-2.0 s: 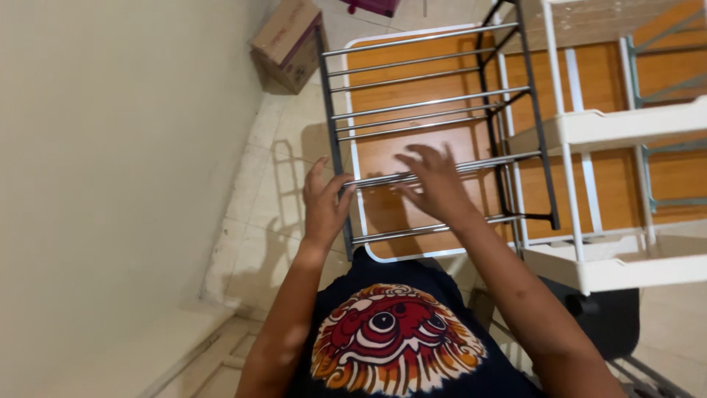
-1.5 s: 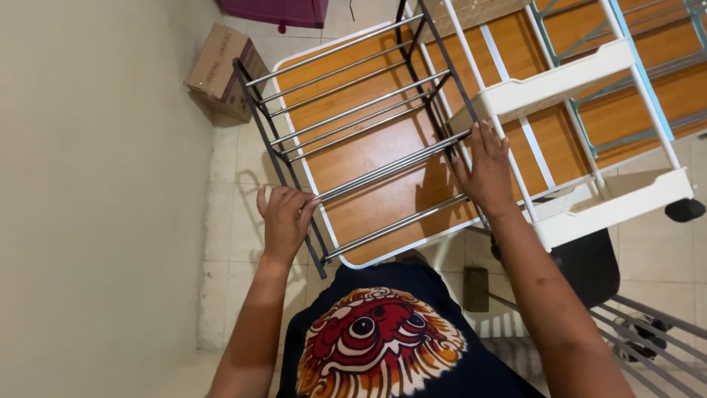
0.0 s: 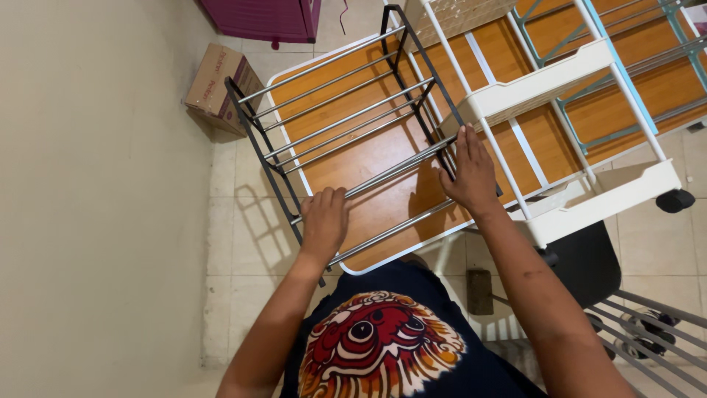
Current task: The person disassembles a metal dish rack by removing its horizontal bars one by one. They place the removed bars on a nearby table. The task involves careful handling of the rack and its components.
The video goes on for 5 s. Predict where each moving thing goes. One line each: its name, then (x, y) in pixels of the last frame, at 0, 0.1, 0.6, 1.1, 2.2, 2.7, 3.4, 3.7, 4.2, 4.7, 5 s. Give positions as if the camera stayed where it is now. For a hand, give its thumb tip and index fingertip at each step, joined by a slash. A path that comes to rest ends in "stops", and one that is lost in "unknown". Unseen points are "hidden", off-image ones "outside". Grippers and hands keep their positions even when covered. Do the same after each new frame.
black metal rack with silver bars: (362, 149) (363, 149) (362, 150) (361, 152) (352, 154) stops
silver metal rod: (376, 180) (376, 180) (375, 179) (373, 181) (365, 185) (356, 188) (351, 204) (347, 206) (390, 199) (476, 188) (495, 179)
left hand: (348, 202)/(345, 193) (351, 199)/(346, 197) (352, 191)/(340, 200) (353, 192)/(342, 202) (348, 193)/(341, 206) (337, 199)/(328, 206) (332, 216)/(329, 212) (328, 213)/(323, 209) (371, 190)/(373, 165) (498, 222)/(488, 169) (540, 250)/(536, 200)
right hand: (441, 168)/(464, 128) (443, 169)/(463, 127) (443, 170)/(462, 127) (442, 171)/(461, 128) (430, 175)/(450, 131) (430, 174)/(450, 131) (433, 183)/(430, 167) (431, 208)/(427, 199) (468, 255)/(469, 245) (505, 271)/(503, 259) (520, 271)/(517, 251)

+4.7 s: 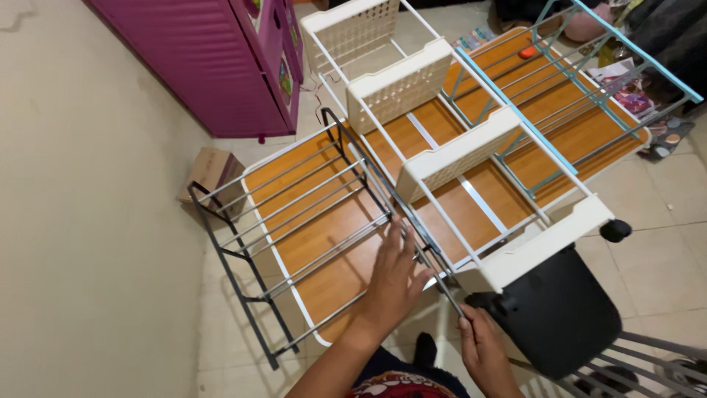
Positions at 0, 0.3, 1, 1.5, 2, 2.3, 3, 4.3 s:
silver metal rod: (413, 243) (424, 234) (429, 244) (429, 248) (419, 247) (413, 240) (407, 240) (400, 229)
left hand: (431, 272)/(408, 225) (478, 294)/(461, 248) (481, 284)/(470, 250) (479, 289)/(453, 252) (465, 294)/(441, 263) (458, 291)/(437, 262) (455, 291)/(438, 268) (449, 288)/(434, 265)
right hand: (461, 321)/(459, 310) (478, 320)/(472, 299) (490, 331)/(481, 314) (488, 325)/(479, 308) (467, 327)/(460, 308) (464, 313)/(457, 300) (449, 298)/(441, 294) (447, 296)/(437, 293)

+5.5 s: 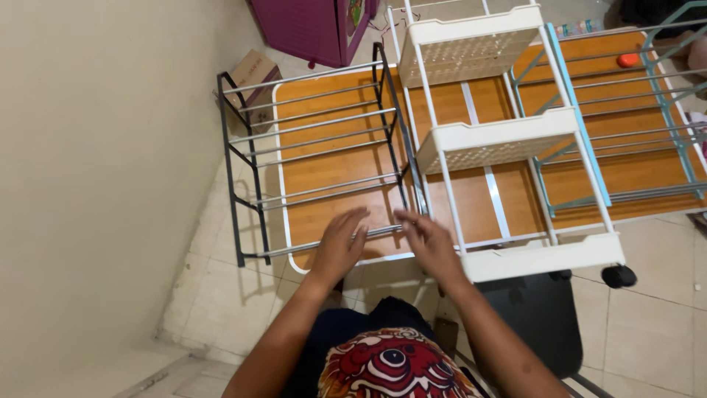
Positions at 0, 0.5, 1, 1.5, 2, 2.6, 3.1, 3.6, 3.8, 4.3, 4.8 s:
black metal rack with silver bars: (318, 160) (318, 157) (297, 156) (288, 162) (287, 158) (286, 156) (284, 161) stops
silver metal rod: (313, 125) (314, 125) (297, 133) (289, 138) (287, 135) (287, 134) (286, 139) stops
left hand: (365, 228)/(367, 211) (376, 127)/(376, 103) (372, 131)/(368, 131) (364, 133)/(356, 139) (365, 130)/(362, 133) (368, 132)/(364, 132) (366, 134)/(362, 135) (364, 139)/(360, 138) (360, 141)/(356, 142) (359, 133)/(362, 127) (318, 142)/(318, 135)
right hand: (403, 226)/(398, 211) (403, 141)/(405, 121) (378, 163)/(380, 140) (370, 152)/(375, 125) (372, 151)/(376, 124) (370, 150)/(375, 124) (369, 151)/(373, 124) (367, 148)/(373, 123) (365, 147)/(372, 123) (367, 144)/(378, 119) (365, 147)/(363, 125)

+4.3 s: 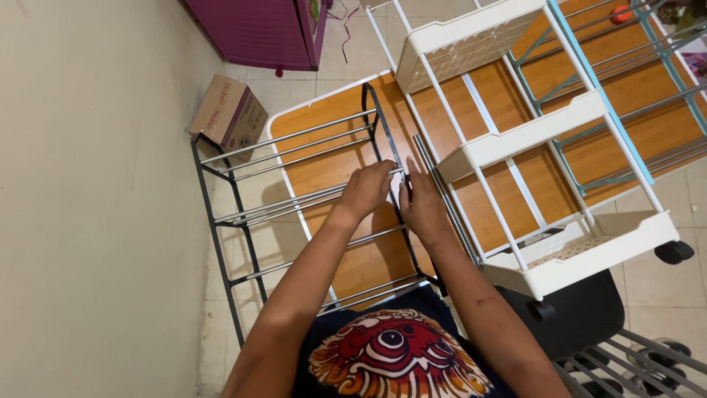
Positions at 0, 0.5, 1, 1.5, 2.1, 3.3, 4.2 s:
black metal rack with silver bars: (313, 217) (314, 220) (319, 219) (332, 215) (337, 214) (335, 213) (329, 221)
silver metal rod: (309, 195) (308, 197) (307, 196) (320, 193) (325, 192) (332, 201) (345, 228)
left hand: (391, 175)/(393, 168) (348, 193)/(346, 185) (229, 221)/(210, 204) (228, 223)/(225, 218) (227, 225)/(229, 218) (231, 219)/(209, 209) (295, 194)/(289, 187)
right hand: (402, 185)/(409, 157) (401, 188)/(395, 167) (400, 188)/(394, 164) (343, 202)/(336, 182) (313, 193)/(321, 193) (326, 204)/(310, 192) (401, 275)/(389, 249)

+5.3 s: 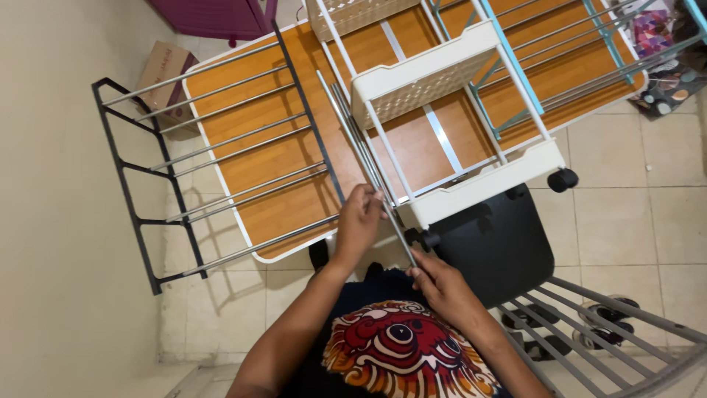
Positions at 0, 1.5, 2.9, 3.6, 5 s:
silver metal rod: (368, 175) (360, 170) (356, 153) stops
left hand: (383, 194)/(384, 197) (379, 212)/(364, 189) (383, 204)/(371, 186) (365, 247)/(367, 227) (128, 217)/(115, 197)
right hand: (413, 272)/(407, 244) (385, 236)/(377, 242) (377, 235)/(373, 218) (375, 252)/(366, 233) (325, 220)/(331, 194)

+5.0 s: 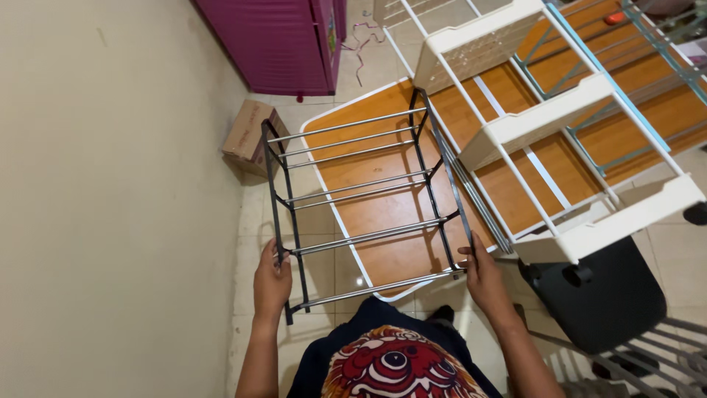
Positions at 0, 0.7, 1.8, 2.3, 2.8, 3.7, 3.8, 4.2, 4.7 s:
black metal rack with silver bars: (365, 208) (357, 202) (338, 171) (338, 163) (336, 163) (345, 157) (342, 155) (341, 149) (336, 145)
left hand: (286, 256)/(273, 238) (264, 233)/(259, 216) (246, 154)/(252, 137) (255, 129)/(260, 113) (253, 131)/(251, 114) (309, 78)/(308, 66) (319, 64)/(320, 54) (335, 51)/(335, 52) (336, 44)/(339, 47)
right hand: (470, 258)/(474, 231) (447, 272)/(454, 248) (367, 278)/(391, 266) (349, 268)/(374, 260) (349, 255)/(377, 250) (403, 177)/(428, 161) (396, 162)/(418, 146) (357, 83)/(367, 64) (363, 69)/(368, 84)

